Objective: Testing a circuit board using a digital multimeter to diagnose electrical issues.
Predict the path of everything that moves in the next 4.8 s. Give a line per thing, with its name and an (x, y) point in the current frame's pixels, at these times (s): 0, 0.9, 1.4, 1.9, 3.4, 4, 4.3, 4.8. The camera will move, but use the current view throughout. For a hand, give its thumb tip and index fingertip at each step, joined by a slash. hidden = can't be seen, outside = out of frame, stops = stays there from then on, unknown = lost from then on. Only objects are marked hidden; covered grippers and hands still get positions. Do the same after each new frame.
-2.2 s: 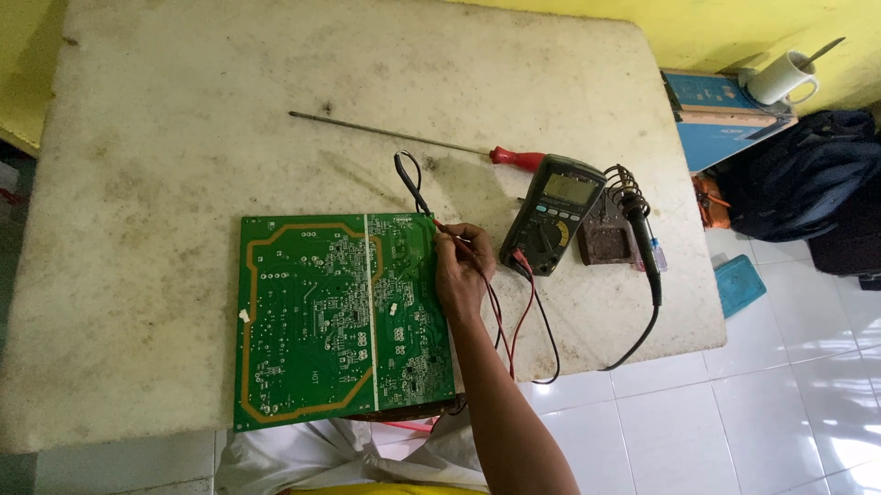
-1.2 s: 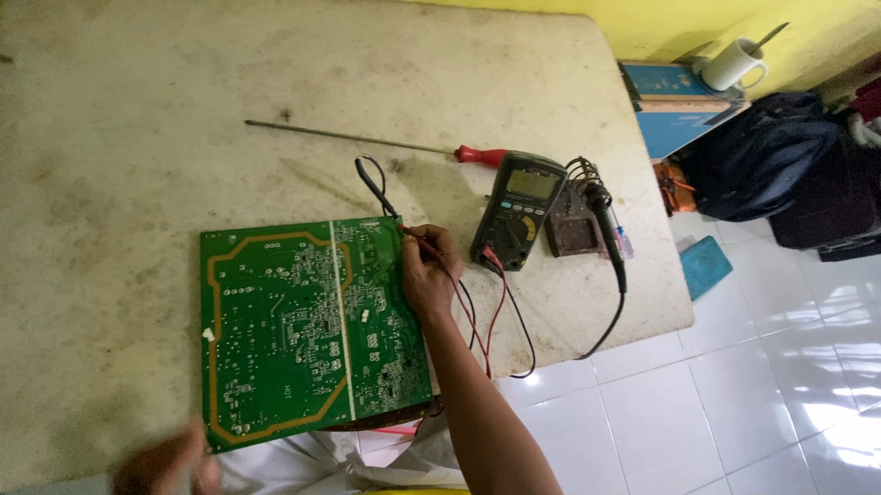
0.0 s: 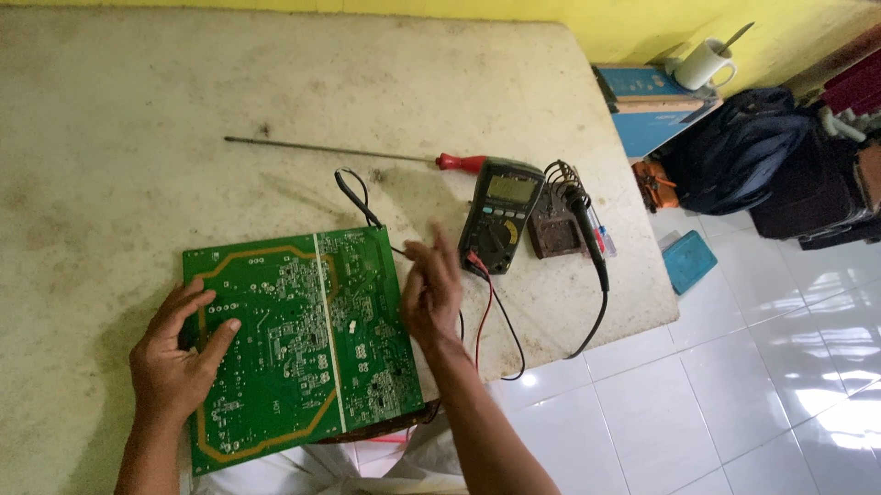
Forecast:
red multimeter probe: (429, 282) (448, 284) (444, 263) (410, 260) (446, 275) (442, 342) stops
right hand: (423, 267)/(406, 251) (438, 262)/(430, 254) (438, 256)/(441, 251) (401, 253)/(398, 247) (454, 281)/(442, 264) (436, 342)/(433, 331) (429, 337)/(425, 329) (429, 337)/(424, 329)

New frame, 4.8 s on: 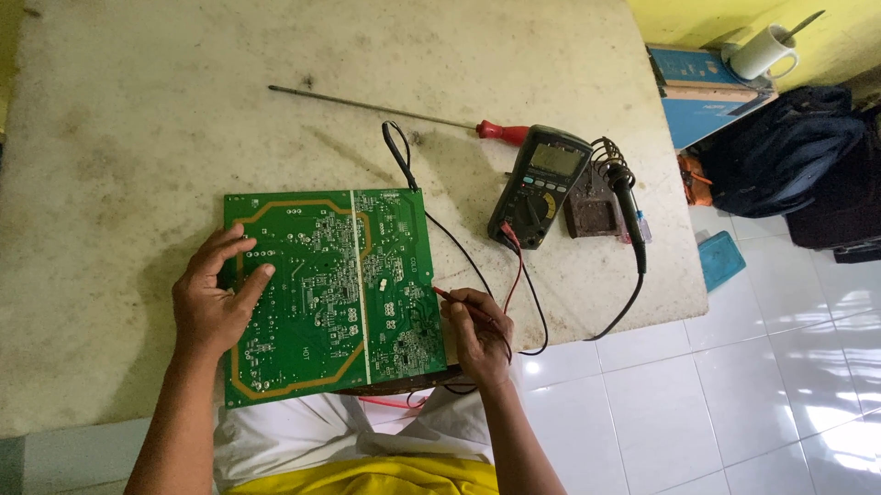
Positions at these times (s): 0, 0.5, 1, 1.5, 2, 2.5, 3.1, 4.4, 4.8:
red multimeter probe: (464, 305) (464, 306) (463, 306) (467, 321) (465, 321) (466, 322) (465, 321) (484, 385) (484, 383)
right hand: (455, 302)/(451, 294) (456, 302)/(452, 294) (453, 303)/(449, 295) (449, 314)/(452, 308) (448, 315)/(450, 310) (448, 316)/(449, 311) (447, 316)/(450, 310) (462, 371)/(467, 370) (460, 370)/(465, 371)

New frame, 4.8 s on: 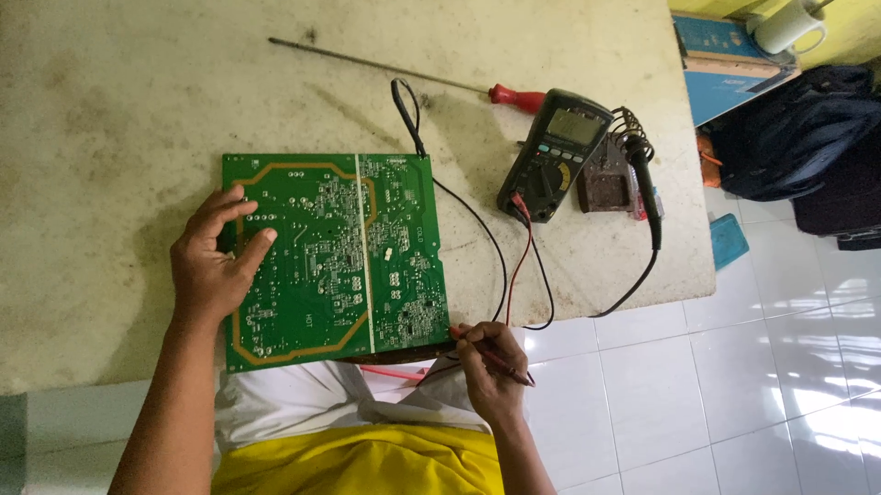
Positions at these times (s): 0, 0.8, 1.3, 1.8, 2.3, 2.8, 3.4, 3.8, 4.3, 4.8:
red multimeter probe: (489, 355) (488, 354) (492, 360) (493, 357) (494, 356) (496, 355) (494, 354) (432, 383) (357, 391) (353, 387)
right hand: (465, 341)/(470, 342) (464, 342)/(468, 341) (470, 349)/(477, 350) (468, 346)/(475, 345) (470, 345)/(476, 345) (470, 346)/(478, 345) (471, 346)/(478, 346) (417, 370)/(419, 372) (338, 386)/(342, 384) (333, 380)/(337, 383)

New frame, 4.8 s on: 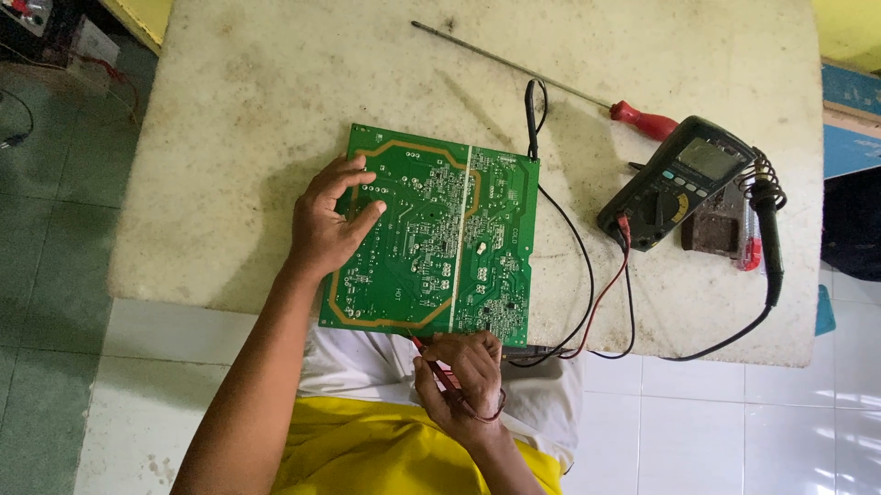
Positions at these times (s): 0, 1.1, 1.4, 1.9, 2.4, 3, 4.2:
red multimeter probe: (438, 370) (442, 368) (439, 363) (441, 366) (444, 367) (448, 367) (416, 371)
left hand: (380, 202)/(373, 179) (322, 168)/(339, 146) (284, 157)/(312, 139) (295, 161)/(319, 143) (305, 160)/(322, 144) (309, 163)/(322, 146) (318, 165)/(329, 148)
right hand: (420, 359)/(423, 362) (424, 357)/(428, 358) (423, 358)/(427, 357) (423, 357)/(428, 356) (424, 356)/(429, 356) (426, 358)/(430, 358) (399, 364)/(402, 368)

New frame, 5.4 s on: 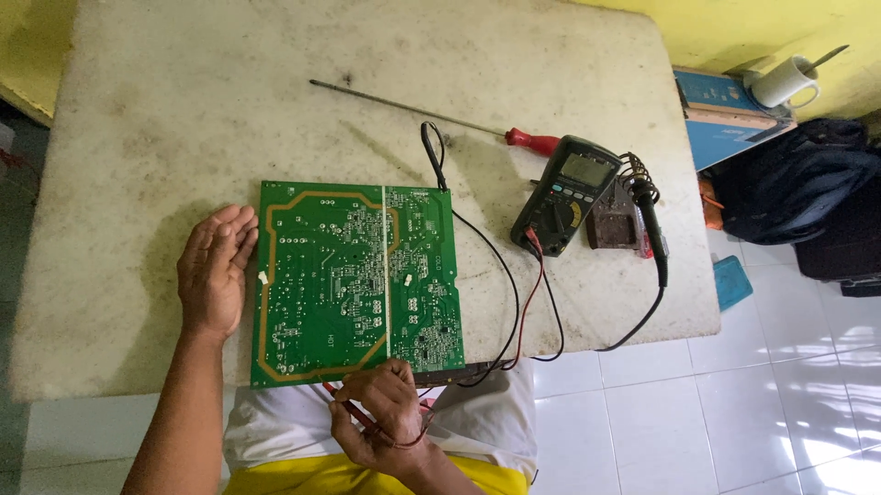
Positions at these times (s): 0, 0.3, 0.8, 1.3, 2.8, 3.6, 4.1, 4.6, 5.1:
red multimeter probe: (352, 410) (353, 409) (347, 408) (290, 411) (294, 404) (293, 412) (292, 403) (299, 378) (298, 378)
left hand: (227, 228)/(236, 210) (225, 228)/(237, 210) (227, 228)/(237, 209) (227, 229)/(238, 209) (127, 398)/(135, 335) unknown
right hand: (336, 403)/(338, 401) (335, 401)/(338, 400) (327, 402)/(329, 402) (271, 411)/(269, 409) (275, 401)/(274, 398) (269, 409)/(272, 404) (266, 404)/(263, 396) (276, 376)/(271, 376) (279, 375)/(271, 375)

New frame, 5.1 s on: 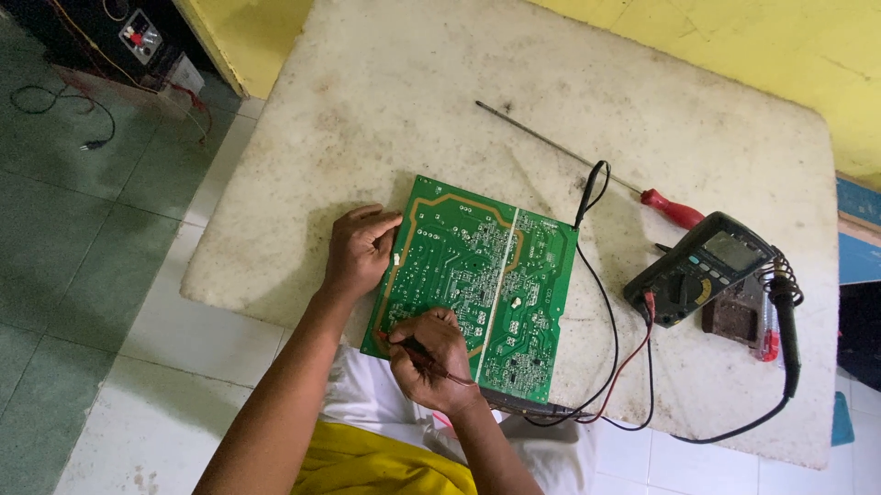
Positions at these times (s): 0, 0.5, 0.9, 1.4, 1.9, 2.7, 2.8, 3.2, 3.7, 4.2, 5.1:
red multimeter probe: (414, 355) (410, 357) (412, 358) (420, 313) (422, 314) (422, 312) (424, 313) (426, 313) (424, 311) (427, 319) (427, 303)
right hand: (400, 347)/(393, 344) (398, 353)/(386, 349) (403, 353)/(390, 351) (401, 305)/(402, 296) (403, 306)/(403, 296) (406, 303)/(407, 296) (405, 303)/(407, 296) (406, 302)/(407, 299) (408, 305)/(410, 297) (406, 307)/(404, 301) (407, 294)/(409, 288)

